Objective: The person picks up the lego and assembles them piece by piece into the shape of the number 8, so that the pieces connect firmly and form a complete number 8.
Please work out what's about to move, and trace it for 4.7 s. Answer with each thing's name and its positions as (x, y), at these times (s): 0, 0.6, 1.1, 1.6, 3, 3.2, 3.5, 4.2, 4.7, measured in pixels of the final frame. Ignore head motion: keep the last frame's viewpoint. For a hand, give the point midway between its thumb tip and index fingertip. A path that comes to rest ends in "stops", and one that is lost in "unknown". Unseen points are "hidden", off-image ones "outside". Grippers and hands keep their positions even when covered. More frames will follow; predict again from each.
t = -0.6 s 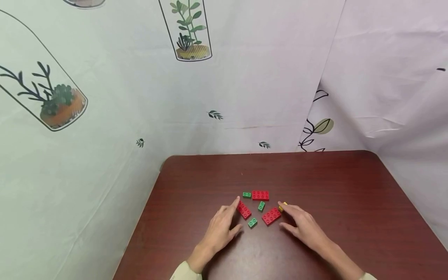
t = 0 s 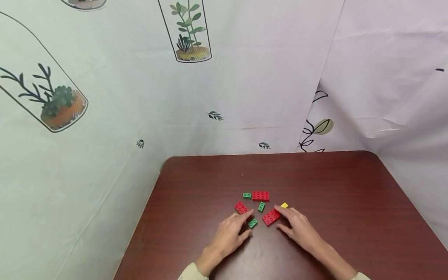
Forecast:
right hand: (274, 219) (275, 220) (276, 223) (275, 225) (270, 228) stops

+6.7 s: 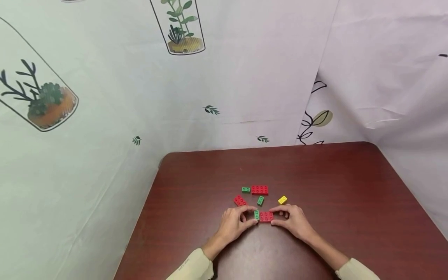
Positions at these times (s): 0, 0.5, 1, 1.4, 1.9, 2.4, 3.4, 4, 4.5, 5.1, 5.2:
right hand: (268, 220) (269, 219) (274, 211) (280, 202) (282, 200) (283, 201) (281, 202) (281, 201) (279, 202) (277, 206) (276, 207)

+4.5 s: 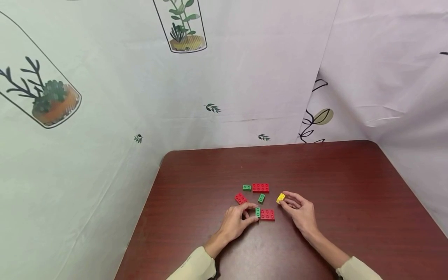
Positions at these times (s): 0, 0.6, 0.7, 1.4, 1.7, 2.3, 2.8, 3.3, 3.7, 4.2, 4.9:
small yellow lego brick: (281, 198) (278, 201) (277, 202) (273, 209) (272, 210) stops
right hand: (280, 200) (278, 203) (277, 204) (271, 211) (270, 212) (270, 213) stops

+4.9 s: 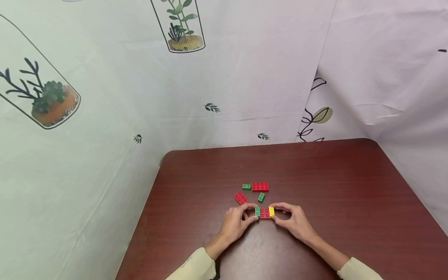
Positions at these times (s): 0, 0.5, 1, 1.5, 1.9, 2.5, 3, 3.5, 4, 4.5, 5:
left hand: (256, 215) (256, 215) (256, 216) (256, 216) (252, 211) (243, 199) (240, 198) (239, 199) stops

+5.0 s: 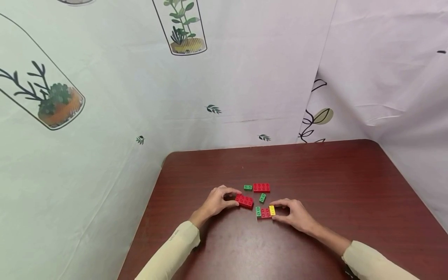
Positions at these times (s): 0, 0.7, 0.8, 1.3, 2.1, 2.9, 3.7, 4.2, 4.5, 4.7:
large red lego brick: (244, 201) (253, 198) (255, 199) (262, 205) (265, 208) stops
left hand: (238, 201) (245, 199) (248, 201) (256, 206) (258, 211) stops

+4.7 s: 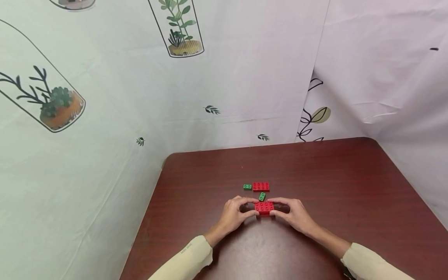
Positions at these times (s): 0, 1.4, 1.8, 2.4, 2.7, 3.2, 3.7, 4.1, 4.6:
left hand: (257, 210) (257, 211) (257, 210) (257, 199) (260, 196) stops

